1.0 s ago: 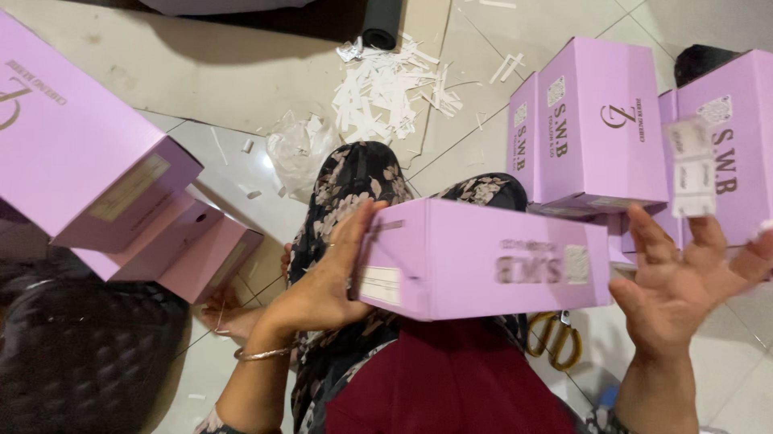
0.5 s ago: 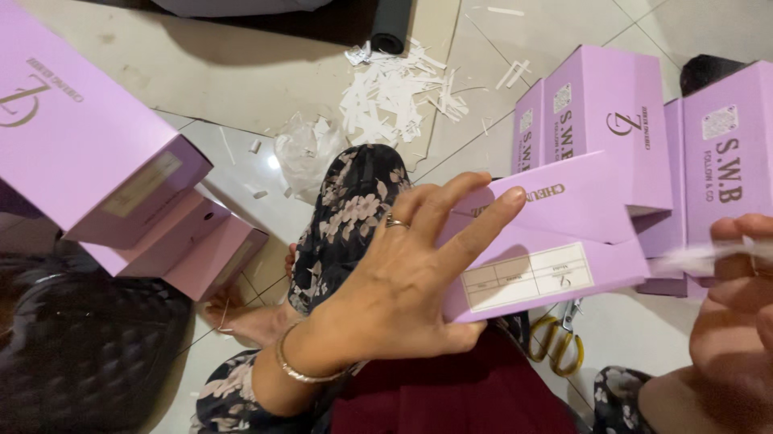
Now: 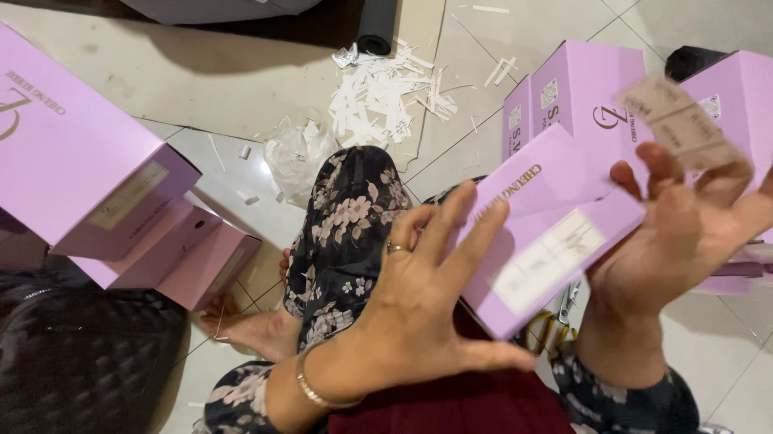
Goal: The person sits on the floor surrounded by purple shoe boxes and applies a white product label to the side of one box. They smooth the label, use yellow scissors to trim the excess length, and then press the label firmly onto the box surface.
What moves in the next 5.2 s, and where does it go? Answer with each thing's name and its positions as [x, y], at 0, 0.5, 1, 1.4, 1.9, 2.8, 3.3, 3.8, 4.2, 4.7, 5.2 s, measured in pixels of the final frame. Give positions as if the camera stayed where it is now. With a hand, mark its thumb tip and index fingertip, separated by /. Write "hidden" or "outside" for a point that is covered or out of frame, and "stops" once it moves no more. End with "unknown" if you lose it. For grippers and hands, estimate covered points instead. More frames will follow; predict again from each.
purple shoe box: [543, 229] [528, 285] [520, 272] [542, 246] [546, 269] [541, 273] stops
white product label: [679, 123] [467, 81] [736, 104] [681, 200] [630, 288] [583, 269] [584, 275] [582, 276] stops
left hand: [523, 363]/[500, 213] [534, 339]/[551, 281] [455, 300]/[523, 233] [501, 311]/[523, 213] [528, 345]/[555, 281] [531, 350]/[569, 299] [525, 364]/[567, 300] [524, 362]/[564, 291] [523, 364]/[563, 290] unknown
right hand: [664, 183]/[762, 129] [558, 118]/[602, 12] [716, 171]/[706, 153] [711, 285]/[703, 274] [666, 315]/[681, 258] [624, 275]/[772, 196] [619, 276]/[637, 269] [623, 271]/[767, 214] [619, 275]/outside [613, 281]/outside [609, 281]/outside

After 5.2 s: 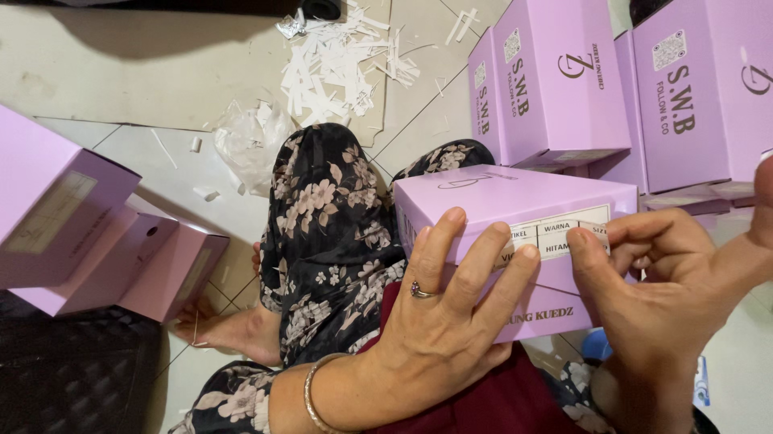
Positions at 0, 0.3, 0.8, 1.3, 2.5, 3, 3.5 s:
purple shoe box: [517, 244] [517, 243] [515, 244] [516, 244] [531, 271] [540, 151] [622, 48]
white product label: [552, 239] [550, 237] [545, 238] [545, 242] [583, 300] [648, 243] hidden
left hand: [505, 329]/[531, 252] [502, 331]/[529, 254] [497, 332]/[520, 255] [498, 323]/[520, 256] [456, 364]/[506, 294] [534, 279]/[586, 294] [466, 236]/[489, 183]
right hand: [584, 240]/[752, 183] [583, 242]/[751, 191] [590, 232]/[725, 158] [572, 228]/[697, 145] [634, 270]/[729, 186] [579, 259]/[722, 266] [633, 149]/[675, 111]

